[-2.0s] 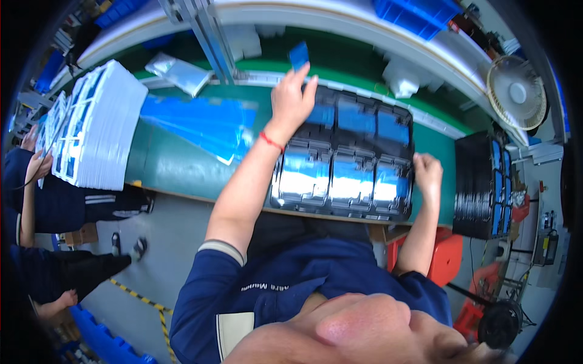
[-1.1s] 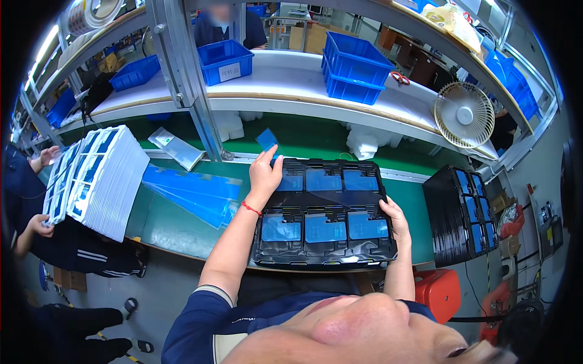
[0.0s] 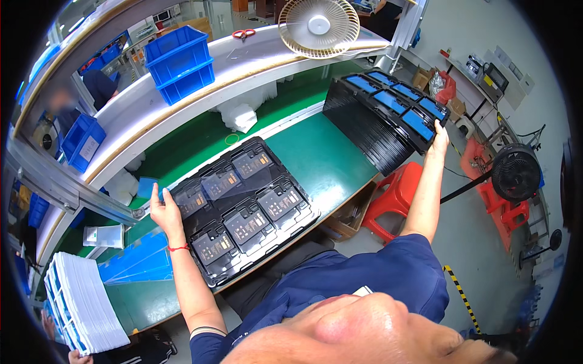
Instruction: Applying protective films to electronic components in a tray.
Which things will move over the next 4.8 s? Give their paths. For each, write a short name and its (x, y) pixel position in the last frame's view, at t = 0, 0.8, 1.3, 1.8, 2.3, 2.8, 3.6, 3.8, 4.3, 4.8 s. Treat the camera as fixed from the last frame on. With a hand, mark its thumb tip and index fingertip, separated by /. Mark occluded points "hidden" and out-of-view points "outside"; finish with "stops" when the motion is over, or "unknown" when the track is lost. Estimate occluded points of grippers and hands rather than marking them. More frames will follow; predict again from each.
black tray of blue-filmed components: (394, 103) (388, 99) (383, 95) (387, 103) stops
clear backing strip: (189, 209) (191, 209) (188, 209) (208, 196) (232, 214) (223, 226) (199, 221) (200, 222) (201, 226) (205, 232)
blue protective film: (147, 188) (147, 189) (146, 189) (161, 174) (188, 178) (193, 179) (200, 153) (202, 145) (188, 163) (199, 182)
left hand: (163, 189)/(154, 183) (164, 191)/(154, 185) (163, 191)/(153, 186) (170, 187)/(154, 173) (194, 186)/(171, 168) (197, 191)/(184, 166) (177, 192)/(167, 180) (168, 193)/(162, 185) (173, 185)/(189, 180) (193, 189)/(196, 186)
right hand: (437, 119)/(434, 115) (420, 122)/(432, 123) (399, 123)/(407, 112) (349, 114)/(355, 96) (202, 195)/(190, 187) (201, 186)/(196, 178) (206, 144)/(208, 146) (211, 135)/(212, 136) (205, 161)/(197, 160) (206, 173)/(206, 170)

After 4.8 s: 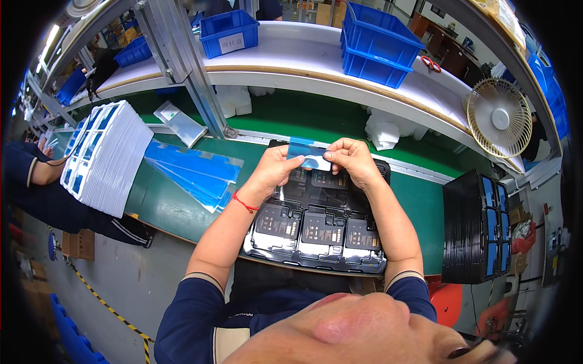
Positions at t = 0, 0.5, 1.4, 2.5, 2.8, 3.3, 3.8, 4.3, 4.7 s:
clear backing strip: (281, 200) (278, 209) (283, 207) (284, 206) (287, 208) (335, 261) hidden hidden hidden
blue protective film: (310, 154) (366, 169) (370, 181) stops
left hand: (303, 157)/(307, 156) (306, 158)/(310, 154) (303, 158)/(307, 156) (302, 157)/(306, 155) (304, 157)/(308, 150) (318, 267)/(325, 228) (216, 169)/(200, 155) (230, 171)/(208, 158) (232, 163)/(217, 155)
right hand: (326, 155)/(327, 151) (380, 166)/(383, 168) (382, 178)/(386, 179) (377, 182)/(383, 179) (354, 192)/(362, 178) (368, 258)/(366, 251) (397, 290)/(396, 288) (349, 220)/(346, 223) (312, 211)/(313, 213)

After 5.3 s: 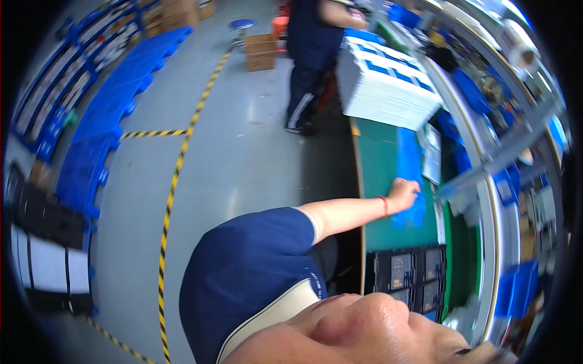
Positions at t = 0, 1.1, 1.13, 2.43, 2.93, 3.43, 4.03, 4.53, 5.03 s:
clear backing strip with blue films: (409, 173) (440, 264) (441, 265) (438, 267) (431, 275) (425, 260) (430, 251) stops
blue protective film: hidden (442, 296) (439, 298) (448, 310) (435, 293) (434, 302) (428, 294) stops
left hand: (416, 195)/(417, 193) (435, 297)/(434, 285) (433, 297)/(432, 285) (442, 277)/(446, 277) (435, 285)/(431, 282) (441, 258)/(453, 254) (448, 250)/(453, 249) stops
right hand: (358, 285)/(360, 286) (433, 298)/(448, 293) (433, 298)/(444, 294) (447, 313)/(461, 313) (436, 303)/(444, 302) (435, 312)/(433, 315) (430, 304)/(429, 308) stops

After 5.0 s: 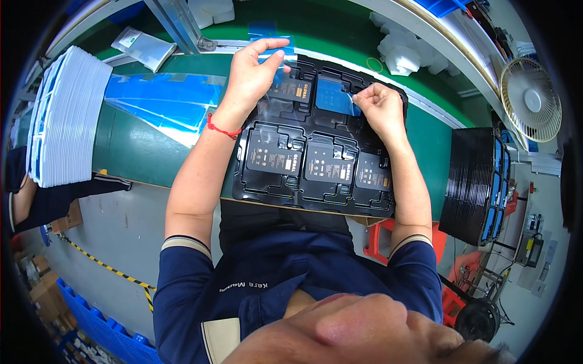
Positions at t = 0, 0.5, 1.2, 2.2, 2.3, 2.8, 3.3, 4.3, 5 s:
clear backing strip with blue films: (276, 73) (275, 73) (274, 75) (276, 78) (275, 77) (302, 77) (304, 84) (285, 90) (182, 17)
blue protective film: hidden hidden hidden hidden hidden (312, 52) (323, 63) (317, 67) (296, 72)
left hand: (282, 53)/(288, 42) (282, 53)/(289, 43) (284, 54)/(289, 45) (285, 56)/(290, 46) (283, 55)/(288, 44) (310, 73)/(309, 24) (321, 70)/(323, 76) (302, 69)/(288, 72) (201, 36)/(204, 23)
right hand: (356, 98)/(361, 101) (347, 108)/(350, 106) (360, 92)/(365, 96) (356, 98)/(361, 98) (355, 98)/(362, 91) (322, 64)/(328, 44) (332, 69)/(333, 58) (328, 69)/(336, 53) (312, 70)/(318, 71)

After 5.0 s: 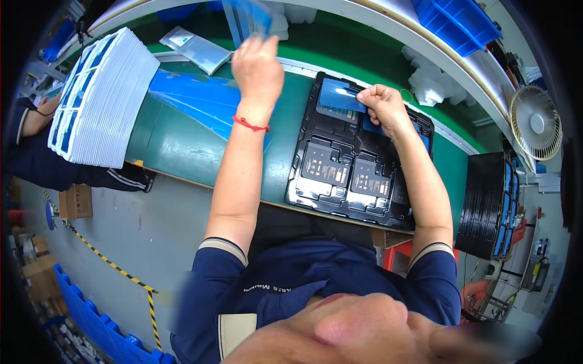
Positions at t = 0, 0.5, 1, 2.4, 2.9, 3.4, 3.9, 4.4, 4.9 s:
clear backing strip with blue films: (251, 27) (279, 65) (284, 67) (349, 99) (337, 98) (346, 100) (358, 106) (357, 114) (345, 111)
blue protective film: (343, 96) (340, 104) (340, 105) (361, 117) stops
blue protective film: hidden hidden hidden hidden (343, 91) (353, 90) (365, 100) (368, 112) (375, 102)
left hand: (267, 49)/(270, 38) (305, 83)/(304, 80) (307, 85)/(303, 80) (347, 102)/(357, 75) (339, 101)/(346, 73) (350, 97)/(354, 79) (359, 112)/(355, 64) (360, 112)/(364, 110) (357, 103)/(343, 110)

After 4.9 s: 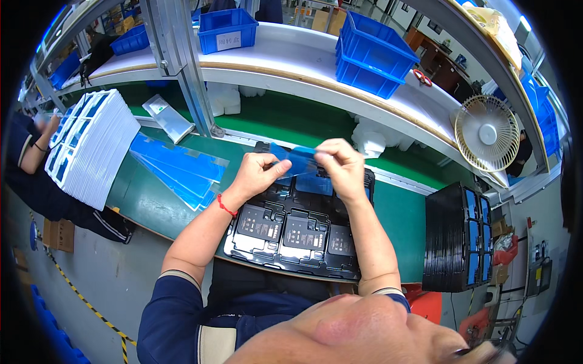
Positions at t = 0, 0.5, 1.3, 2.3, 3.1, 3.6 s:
clear backing strip with blue films: (281, 173) (280, 184) (272, 197) (268, 201) (267, 202) (283, 186)
blue protective film: (301, 161) (307, 169) (353, 185) (350, 240) (348, 241) (342, 242)
left hand: (289, 164)/(280, 173) (290, 165)/(288, 158) (284, 168)/(290, 163) (282, 165)/(290, 160) (282, 166)/(290, 162) (292, 170)/(296, 137)
right hand: (321, 153)/(322, 150) (310, 166)/(325, 127) (371, 190)/(376, 192) (366, 244)/(371, 249) (362, 247)/(367, 248) (330, 200)/(342, 183)

